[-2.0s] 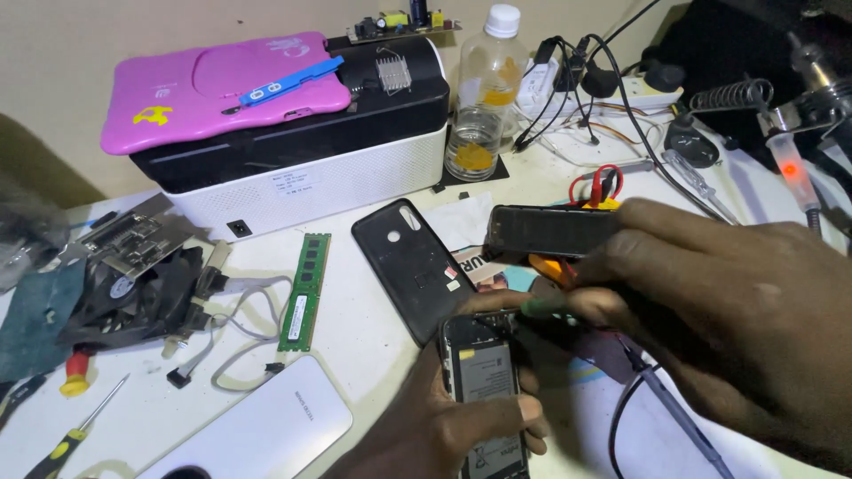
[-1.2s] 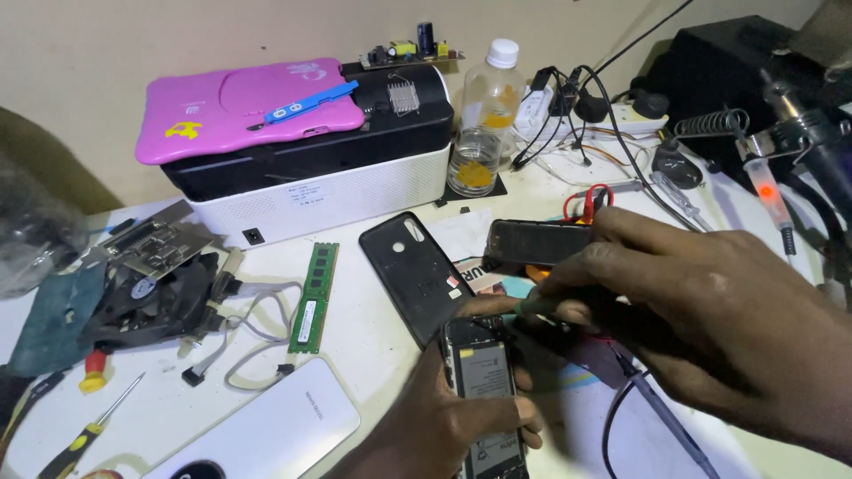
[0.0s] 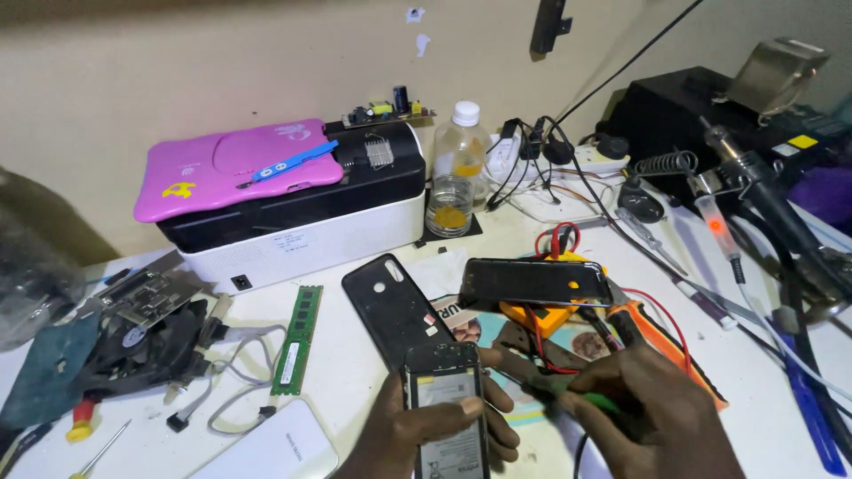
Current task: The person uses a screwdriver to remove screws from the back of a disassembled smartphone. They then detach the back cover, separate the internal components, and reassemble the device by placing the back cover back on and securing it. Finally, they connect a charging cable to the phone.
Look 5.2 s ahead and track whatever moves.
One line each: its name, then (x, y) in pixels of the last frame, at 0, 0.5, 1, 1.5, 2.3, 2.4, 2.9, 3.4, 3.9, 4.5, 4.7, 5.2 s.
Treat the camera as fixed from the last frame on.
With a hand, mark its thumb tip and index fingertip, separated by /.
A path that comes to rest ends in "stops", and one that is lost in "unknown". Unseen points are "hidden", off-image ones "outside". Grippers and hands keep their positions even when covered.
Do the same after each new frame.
black smartphone: (447, 428) (461, 427) (533, 411) (626, 416) (762, 371) (750, 371) (731, 370) (741, 448) (699, 473) (787, 394) (763, 390) (651, 354)
green-handled screwdriver: (586, 399) (540, 410) hidden hidden (565, 435) stops
black phone back cover: (535, 283) (535, 283) (535, 283) (535, 283) (524, 281) (526, 278) (530, 266) (594, 291) (635, 310) (593, 309) (613, 338) (588, 294)
left hand: (483, 402)/(499, 358) (494, 406)/(514, 338) (560, 347)/(580, 285) (540, 290)/(590, 300) (488, 281)/(490, 294) (477, 290)/(487, 291) (499, 306)/(493, 304) (544, 325)/(538, 323) (577, 342)/(572, 339) (558, 346)/(529, 324) (585, 385)/(563, 281) (545, 377)/(553, 280)
right hand: (567, 400)/(574, 385) (545, 444)/(548, 432) (606, 424)/(605, 395) outside/(654, 390) (827, 392)/(759, 359) (816, 389)/(749, 392) (812, 390)/(757, 393) (820, 410)/(775, 392) (735, 435)/(650, 391) (836, 413)/(801, 391) (803, 420)/(828, 328) (712, 367)/(734, 310)

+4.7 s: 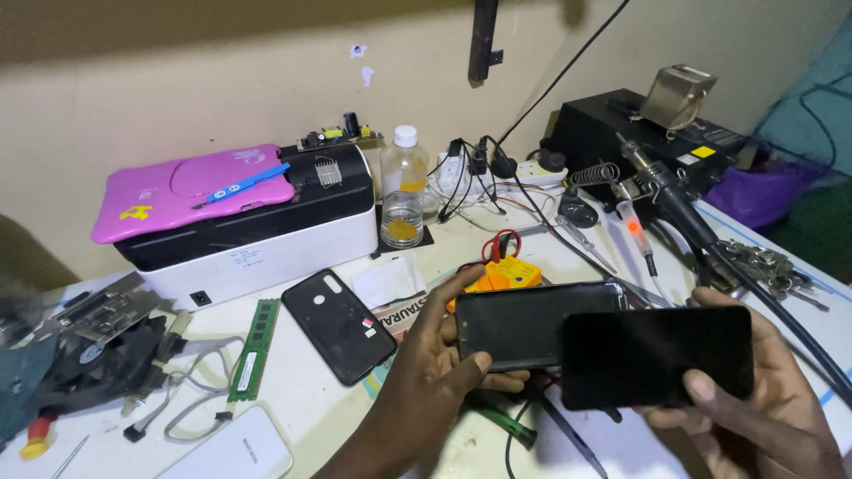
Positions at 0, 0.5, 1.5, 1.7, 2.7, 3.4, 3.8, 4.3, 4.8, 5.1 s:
black smartphone: (656, 358) (558, 332) (571, 358) (550, 321) (521, 313) (507, 310) (488, 310) (470, 327) (448, 317) (445, 327)
black phone back cover: (539, 325) (517, 291) (507, 286) (516, 290) (516, 279) hidden hidden hidden hidden hidden
left hand: (494, 357)/(481, 272) (467, 356)/(472, 272) (457, 324)/(452, 259) (453, 322)/(463, 267) (443, 292)/(468, 275) (445, 286)/(465, 279) (445, 291)/(453, 286) (455, 304)/(467, 294) (461, 331)/(450, 299) (482, 349)/(476, 318)
right hand: (683, 379)/(703, 301) (602, 337)/(622, 289) (647, 370)/(654, 345) (624, 333)/(629, 315) (587, 306)/(593, 275) (562, 304)/(577, 263) (547, 275)/(548, 262) (459, 293)/(465, 284) (484, 277)/(501, 292) (479, 266)/(475, 293)

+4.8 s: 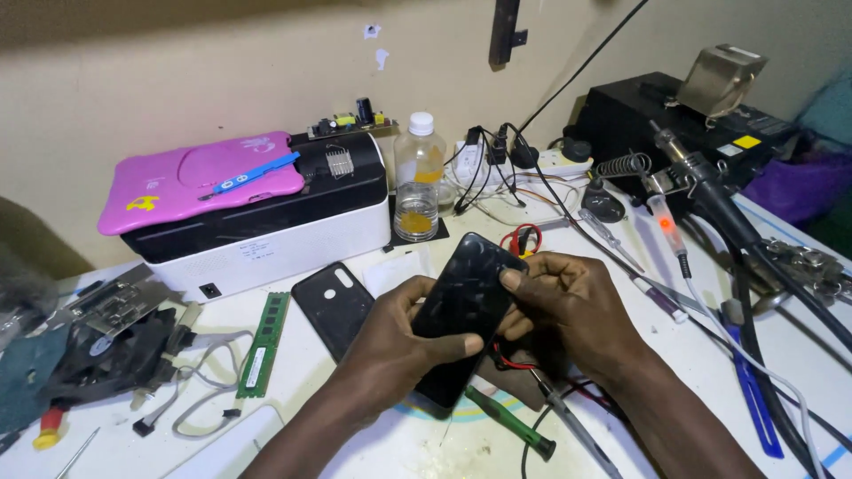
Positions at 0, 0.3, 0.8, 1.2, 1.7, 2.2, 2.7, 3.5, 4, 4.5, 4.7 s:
black smartphone: (463, 319) (460, 331) (433, 302) (417, 299) (420, 298) (470, 332) (472, 344) (438, 320) (426, 290) (425, 266) (421, 269)
left hand: (477, 336)/(466, 300) (500, 358)/(494, 322) (472, 324)/(448, 279) (452, 311)/(430, 278) (459, 313)/(439, 279) (509, 357)/(490, 312) (474, 291)/(482, 270) (404, 247)/(418, 238) (388, 260)/(382, 241) (446, 277)/(443, 263) (449, 287)/(444, 272)
right hand: (503, 278)/(521, 295) (498, 267)/(493, 295) (469, 311)/(471, 290) (459, 320)/(450, 286) (465, 318)/(454, 265) (515, 266)/(514, 276) (509, 293)/(509, 271) (465, 320)/(471, 306) (481, 307)/(486, 296) (490, 296)/(480, 284) (488, 300)/(480, 287)

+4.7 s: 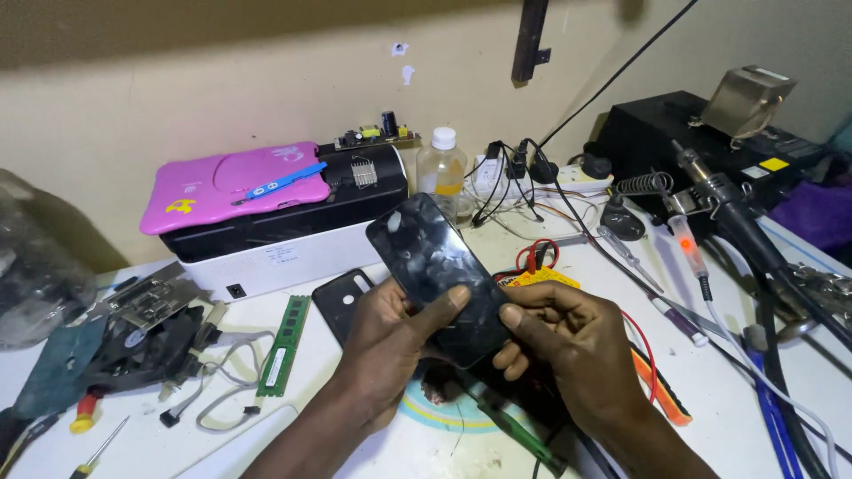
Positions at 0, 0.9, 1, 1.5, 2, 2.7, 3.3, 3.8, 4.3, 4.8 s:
black smartphone: (439, 279) (314, 229) (344, 344) (438, 456) (425, 458) stops
SIM card tray: hidden hidden hidden hidden hidden hidden (413, 326) (411, 310) (420, 309) (424, 310)
white SIM card: (395, 335) (395, 335) (395, 335) (395, 335) (395, 335) hidden hidden (424, 328) (429, 324) (434, 320)
left hand: (467, 298)/(462, 284) (318, 208)/(335, 208) (354, 336)/(378, 325) outside/(423, 449) (371, 337)/(378, 328) (359, 319)/(367, 303) (366, 299)/(367, 291) (405, 310)/(402, 278) (417, 313)/(412, 303) (417, 316)/(424, 306)
right hand: (504, 313)/(496, 300) (441, 331)/(437, 325) (431, 317)/(423, 313) (401, 332)/(396, 331) (419, 330)/(402, 331) (409, 344)/(403, 338) (426, 319)/(429, 322) (437, 327)/(431, 312) (444, 318)/(438, 303) (450, 321)/(435, 306)

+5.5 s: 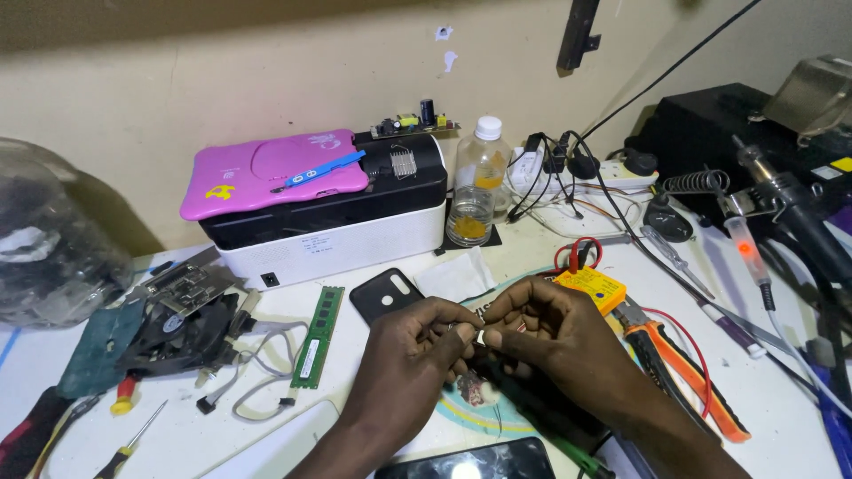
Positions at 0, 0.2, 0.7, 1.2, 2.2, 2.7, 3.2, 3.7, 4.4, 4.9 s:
white SIM card: (481, 338) (482, 341) (488, 339) hidden hidden (477, 320) (474, 315) (483, 325) (486, 336) (487, 336)
red and white SIM card: hidden hidden hidden hidden hidden hidden (527, 295) (516, 303) (502, 312) hidden
left hand: (468, 331)/(484, 332) (471, 334)/(490, 333) (479, 333)/(492, 330) (472, 327)/(480, 325) (473, 324)/(477, 324) (467, 321)/(470, 316) (455, 315)/(467, 308) (464, 319)/(469, 314) (465, 321)/(480, 314) (468, 324)/(476, 319)
right hand: (484, 336)/(490, 322) (486, 341)/(495, 326) (493, 336)/(497, 317) (484, 336)/(481, 317) (486, 327)/(481, 311) (507, 319)/(494, 291) (522, 308)/(508, 274) (513, 302)/(503, 279) (507, 315)/(495, 303) (508, 313)/(502, 301)

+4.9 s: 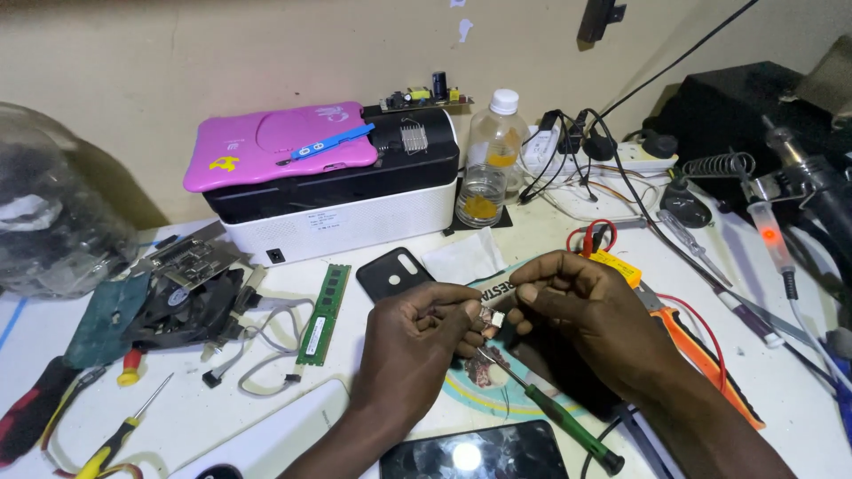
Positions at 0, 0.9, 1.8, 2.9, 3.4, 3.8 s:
SIM card tray: (490, 315) (492, 318) (493, 319) (486, 310) (488, 329) (462, 297)
white SIM card: (498, 318) hidden hidden (493, 309) (489, 325) (456, 288)
red and white SIM card: hidden hidden hidden (484, 310) (488, 333) (461, 295)
left hand: (478, 305)/(487, 300) (488, 312)/(496, 311) (490, 313)/(497, 311) (478, 305)/(478, 309) (489, 342)/(487, 337) (470, 308)/(457, 300)
right hand: (520, 296)/(514, 284) (499, 320)/(497, 312) (500, 325)/(502, 311) (495, 328)/(491, 306) (502, 331)/(485, 308) (467, 336)/(482, 311)

